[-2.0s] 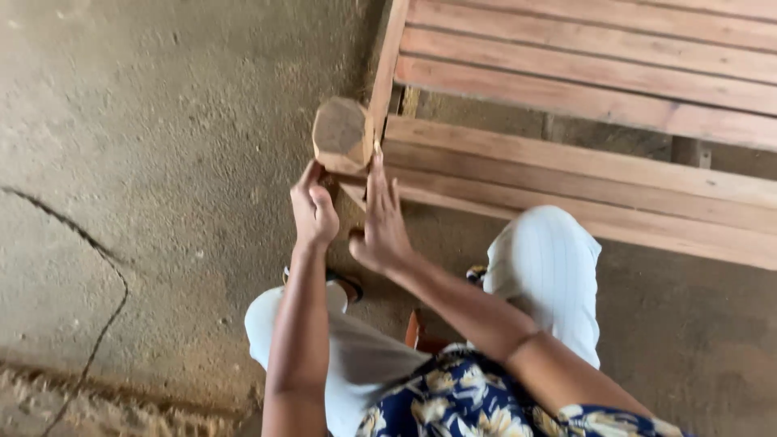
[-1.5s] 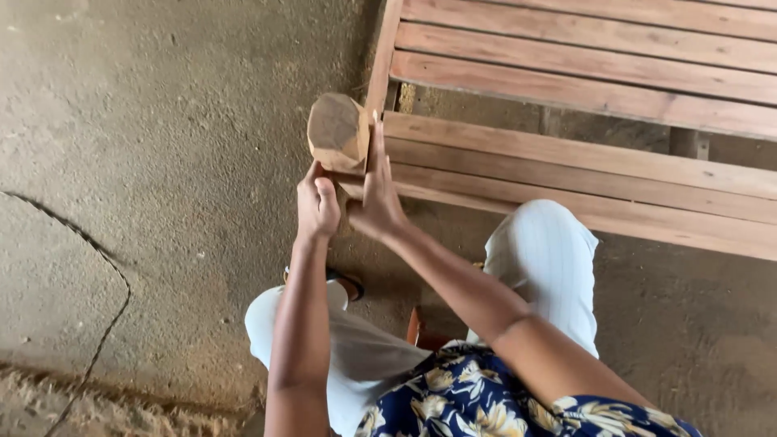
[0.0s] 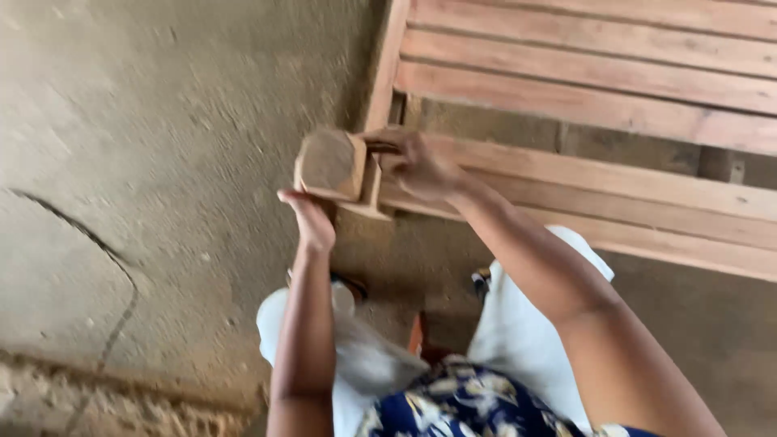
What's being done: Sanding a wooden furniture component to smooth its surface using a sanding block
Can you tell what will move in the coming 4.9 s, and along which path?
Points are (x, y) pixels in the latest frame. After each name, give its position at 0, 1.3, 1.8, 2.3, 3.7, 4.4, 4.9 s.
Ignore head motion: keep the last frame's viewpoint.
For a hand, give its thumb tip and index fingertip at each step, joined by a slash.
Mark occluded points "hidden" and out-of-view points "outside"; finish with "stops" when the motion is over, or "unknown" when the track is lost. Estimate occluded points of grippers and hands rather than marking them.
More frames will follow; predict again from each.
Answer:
small reddish sandpaper piece: (381, 147) (388, 164) (389, 155) (385, 150) (383, 168) (385, 160) (384, 159)
left hand: (280, 189)/(299, 160) (270, 200)/(318, 147) (255, 211)/(305, 156) (244, 212)/(302, 160) (257, 183)/(308, 149) (261, 187)/(314, 149) (267, 179)/(311, 136)
right hand: (373, 177)/(384, 155) (388, 191)/(365, 173) (385, 183)/(352, 155) (377, 173)/(355, 156) (376, 188)/(366, 178) (377, 178)/(369, 163) (387, 177)/(360, 158)

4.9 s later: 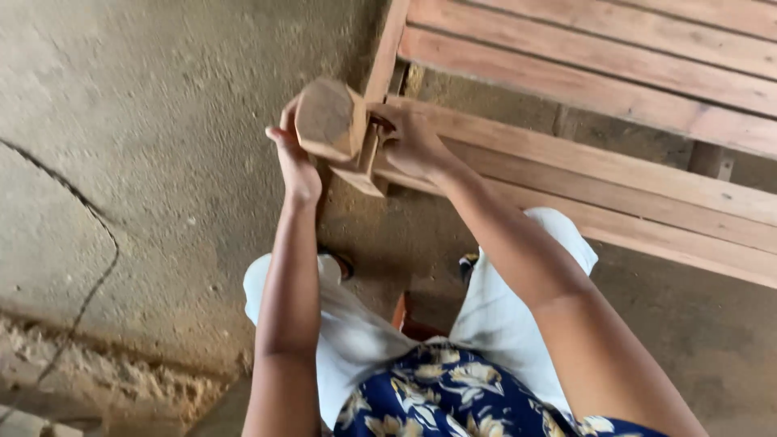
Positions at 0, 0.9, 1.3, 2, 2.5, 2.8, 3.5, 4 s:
small reddish sandpaper piece: (381, 125) (294, 105) (327, 133) hidden hidden hidden hidden hidden
left hand: (260, 132)/(308, 93) (314, 156)/(270, 92) (326, 172)/(327, 132) (311, 187)/(335, 146) (328, 171)/(350, 151) (330, 181)/(351, 166) (343, 179)/(352, 164) (329, 169)/(351, 148)
right hand: (383, 143)/(356, 122) (275, 122)/(275, 100) (337, 87)/(324, 42) (333, 87)/(313, 83) (332, 89)/(316, 83) (332, 89)/(315, 85) (342, 89)/(332, 88) (366, 82)/(348, 74)

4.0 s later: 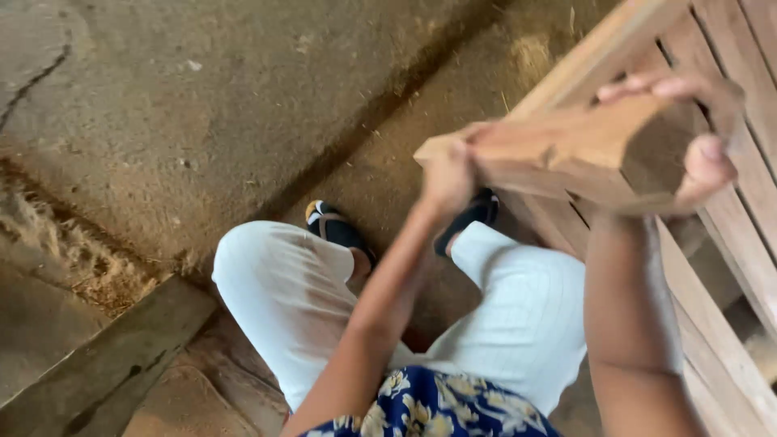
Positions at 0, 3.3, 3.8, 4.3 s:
small reddish sandpaper piece: hidden (434, 140) (508, 146) (423, 146)
left hand: (460, 144)/(486, 131) (424, 119)/(437, 139) (471, 200)/(500, 142) (414, 143)/(426, 145)

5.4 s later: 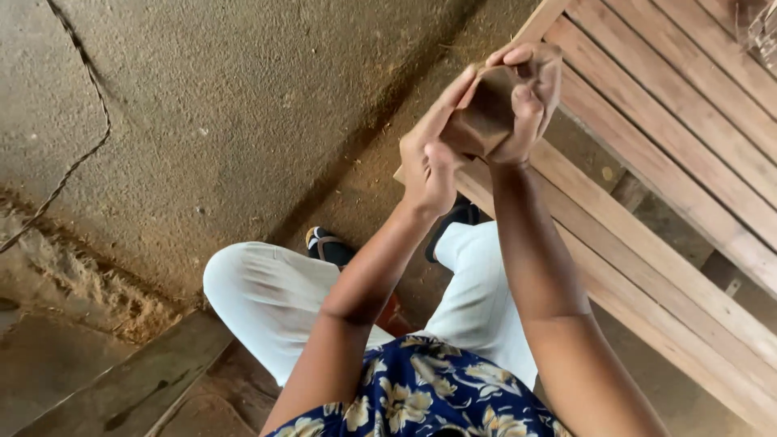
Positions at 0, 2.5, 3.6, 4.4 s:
small reddish sandpaper piece: hidden (410, 171) (420, 193) (473, 122)
left hand: (429, 151)/(459, 82) (422, 174)/(427, 162) (482, 239)/(476, 207) (467, 145)/(460, 120)

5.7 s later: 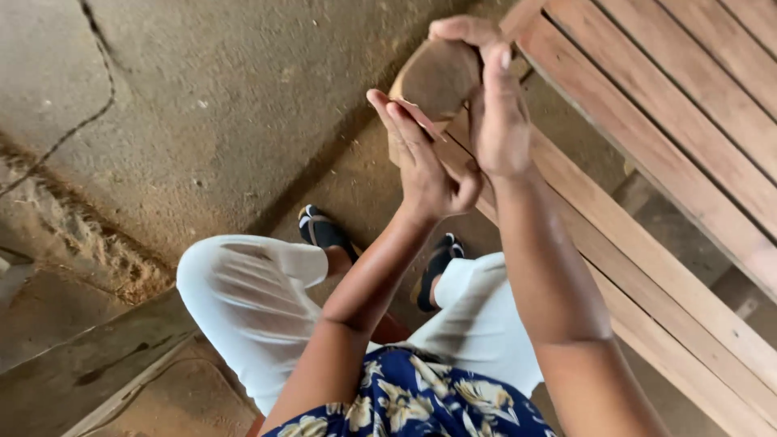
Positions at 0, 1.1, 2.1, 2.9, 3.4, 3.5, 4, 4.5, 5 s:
small reddish sandpaper piece: (420, 118) (381, 91) (404, 126) hidden hidden hidden (398, 145) (428, 168) hidden
left hand: (480, 177)/(398, 122) (455, 172)/(387, 127) (436, 150)/(385, 124) (390, 142)/(384, 127) (369, 130)/(397, 119) (382, 139)/(401, 116) (408, 159)/(384, 140) (441, 180)/(408, 160) (358, 124)/(409, 122)
right hand: (503, 59)/(440, 40) (489, 66)/(438, 50) (479, 64)/(441, 37) (476, 59)/(442, 41) (494, 60)/(456, 47) unknown

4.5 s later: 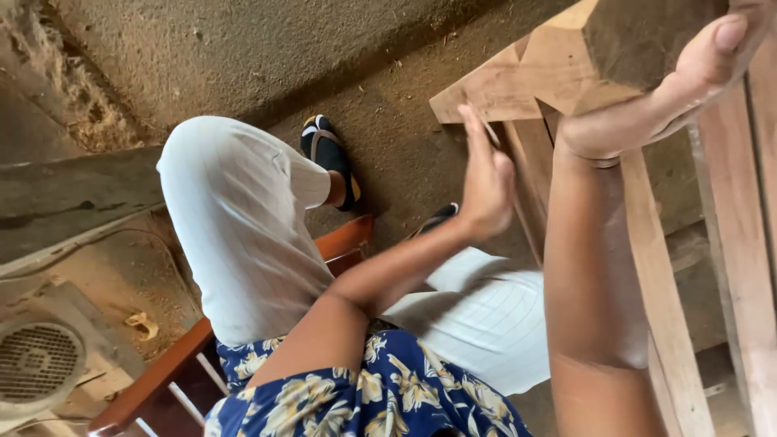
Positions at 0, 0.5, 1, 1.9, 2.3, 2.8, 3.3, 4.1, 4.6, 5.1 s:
left hand: (501, 154)/(468, 112) (428, 41)/(480, 64) (434, 42)/(491, 79) (425, 53)/(476, 99) (437, 53)/(469, 91) (430, 68)/(485, 81) (448, 104)/(480, 87) (435, 63)/(490, 56) (450, 76)/(489, 68) (487, 106)/(455, 82)
right hand: (735, 35)/outside (691, 44)/outside (743, 17)/outside (749, 12)/outside (776, 8)/outside (757, 9)/outside (761, 14)/outside (687, 31)/outside outside outside

